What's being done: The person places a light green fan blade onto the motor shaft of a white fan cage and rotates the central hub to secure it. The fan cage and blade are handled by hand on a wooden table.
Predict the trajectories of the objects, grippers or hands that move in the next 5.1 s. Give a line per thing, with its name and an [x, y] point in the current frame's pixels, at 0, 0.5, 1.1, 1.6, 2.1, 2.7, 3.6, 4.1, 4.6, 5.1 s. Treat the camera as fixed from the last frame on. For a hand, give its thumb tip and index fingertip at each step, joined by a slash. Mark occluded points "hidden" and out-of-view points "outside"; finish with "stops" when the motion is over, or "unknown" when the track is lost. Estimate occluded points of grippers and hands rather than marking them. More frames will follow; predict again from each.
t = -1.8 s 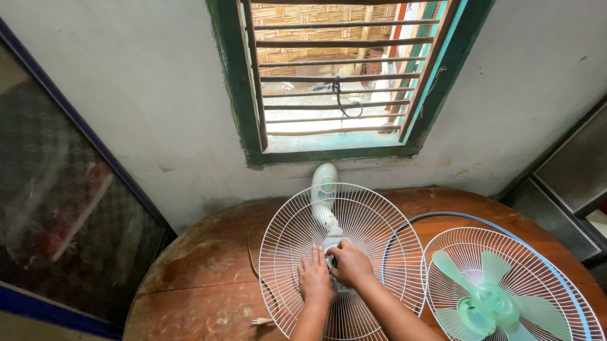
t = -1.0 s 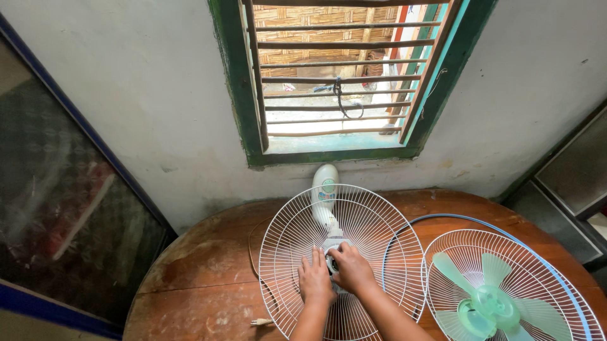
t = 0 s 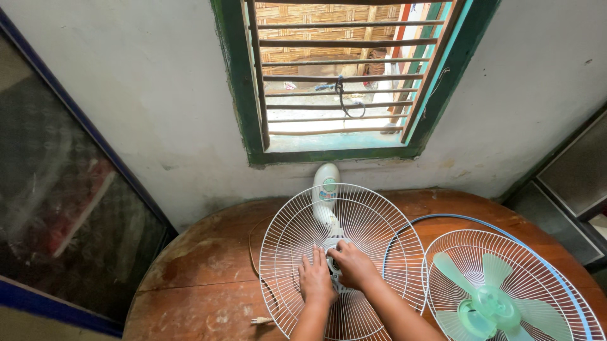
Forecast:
right hand: [345, 275]/[329, 252] [340, 278]/[329, 254] [347, 276]/[332, 256] [340, 276]/[330, 253] [341, 266]/[331, 254] [334, 272]/[330, 254] [343, 274]/[330, 253] [341, 274]/[331, 254] [348, 273]/[330, 252] [350, 274]/[331, 251]

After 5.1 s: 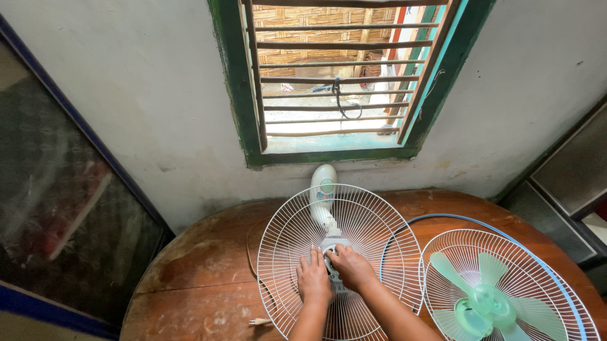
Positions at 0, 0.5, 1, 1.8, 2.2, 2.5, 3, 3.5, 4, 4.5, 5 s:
white plastic guard locking ring: [331, 260] [333, 259] [335, 259] [335, 259] [336, 260] [335, 259] [335, 259] [335, 259] [335, 260] [340, 274] [340, 274]
left hand: [329, 295]/[317, 247] [330, 295]/[316, 247] [328, 296]/[316, 248] [327, 293]/[316, 246] [328, 298]/[316, 248] [327, 295]/[315, 247] [327, 296]/[316, 248] [326, 293]/[317, 246] [332, 293]/[316, 250] [336, 275]/[315, 248] [330, 259]/[319, 242]
right hand: [347, 274]/[328, 251] [342, 281]/[330, 245] [339, 281]/[330, 249] [332, 277]/[336, 246] [348, 282]/[325, 253] [339, 279]/[327, 251] [339, 277]/[328, 249] [337, 277]/[330, 247] [344, 266]/[341, 248] [352, 256]/[349, 243] [355, 251]/[354, 240]

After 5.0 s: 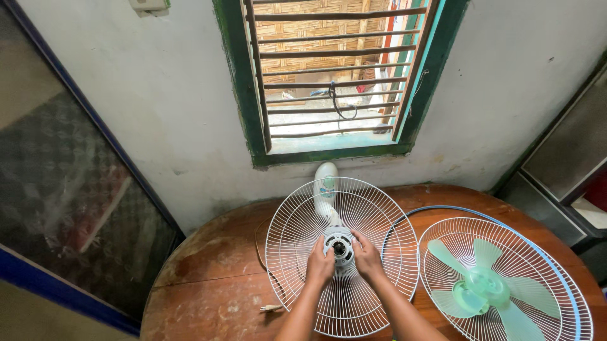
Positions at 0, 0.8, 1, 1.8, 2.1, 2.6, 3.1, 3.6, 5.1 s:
light green fan blade: [485, 282] [485, 282] [485, 282] [485, 282] [485, 282] [485, 282] [485, 282] [485, 282] [368, 237]
left hand: [331, 247]/[320, 234] [326, 232]/[320, 224] [328, 230]/[322, 222] [345, 229]/[340, 221] [352, 230]/[347, 221] [353, 226]/[350, 218] [355, 227]/[352, 219] [354, 233]/[350, 226] [356, 241]/[342, 235]
right hand: [353, 240]/[352, 230] [357, 230]/[357, 221] [356, 229]/[356, 220] [374, 231]/[376, 222] [382, 229]/[382, 219] [383, 225]/[384, 216] [384, 225]/[384, 215] [387, 228]/[387, 220] [384, 236]/[389, 234]

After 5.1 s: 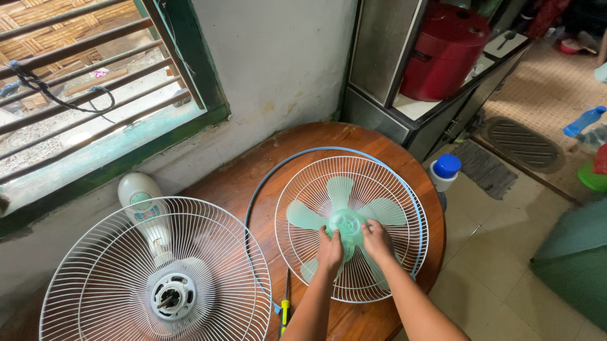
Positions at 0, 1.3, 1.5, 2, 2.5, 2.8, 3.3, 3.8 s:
light green fan blade: [346, 226] [346, 219] [347, 213] [345, 205] [341, 209] [332, 214] [311, 227] [304, 232]
left hand: [336, 231]/[322, 227] [343, 224]/[334, 216] [345, 218]/[336, 211] [347, 210]/[340, 203] [341, 212]/[335, 202] [332, 213]/[325, 205] [321, 223]/[305, 213] [311, 225]/[301, 213]
right hand: [363, 224]/[369, 221] [371, 218]/[372, 214] [374, 213]/[375, 209] [377, 204]/[378, 200] [372, 207]/[373, 202] [364, 211]/[365, 207] [342, 224]/[347, 216] [337, 231]/[341, 225]

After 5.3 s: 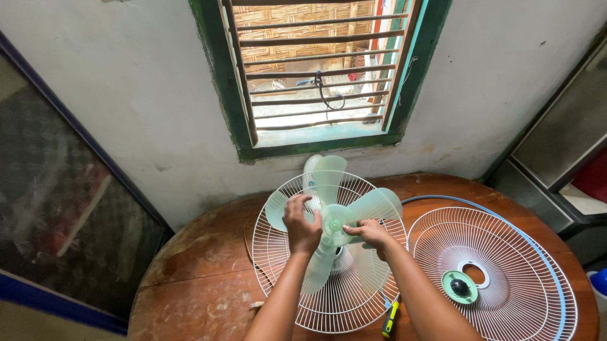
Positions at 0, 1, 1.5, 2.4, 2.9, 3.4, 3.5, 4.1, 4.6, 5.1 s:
left hand: [316, 212]/[308, 199] [326, 229]/[321, 236] [326, 228]/[325, 235] [324, 216]/[318, 223] [325, 219]/[320, 225] stops
right hand: [343, 228]/[348, 230] [342, 232]/[340, 230] [347, 240]/[341, 230] [345, 223]/[335, 221] [346, 228]/[338, 226] [348, 230]/[338, 225] [348, 231]/[338, 226] stops

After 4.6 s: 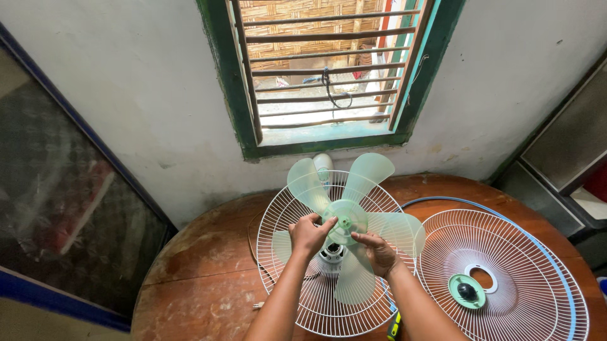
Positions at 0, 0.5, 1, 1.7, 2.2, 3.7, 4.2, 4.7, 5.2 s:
light green fan blade: [345, 222] [344, 222] [342, 223] [357, 212] [352, 218] [335, 232] [333, 235] [332, 239] [331, 240]
left hand: [336, 220]/[325, 226] [335, 221]/[322, 226] [335, 221]/[322, 230] [324, 240]/[323, 236] [334, 252]/[327, 242] [331, 257]/[325, 250] [318, 275]/[320, 257] [316, 240]/[303, 241] [330, 235]/[310, 240]
right hand: [356, 234]/[344, 230] [354, 234]/[343, 231] [353, 234]/[342, 233] [366, 221]/[357, 221] [361, 226]/[351, 226] [345, 238]/[334, 241] [342, 242]/[332, 243] [340, 247]/[332, 244] [341, 249]/[333, 245]

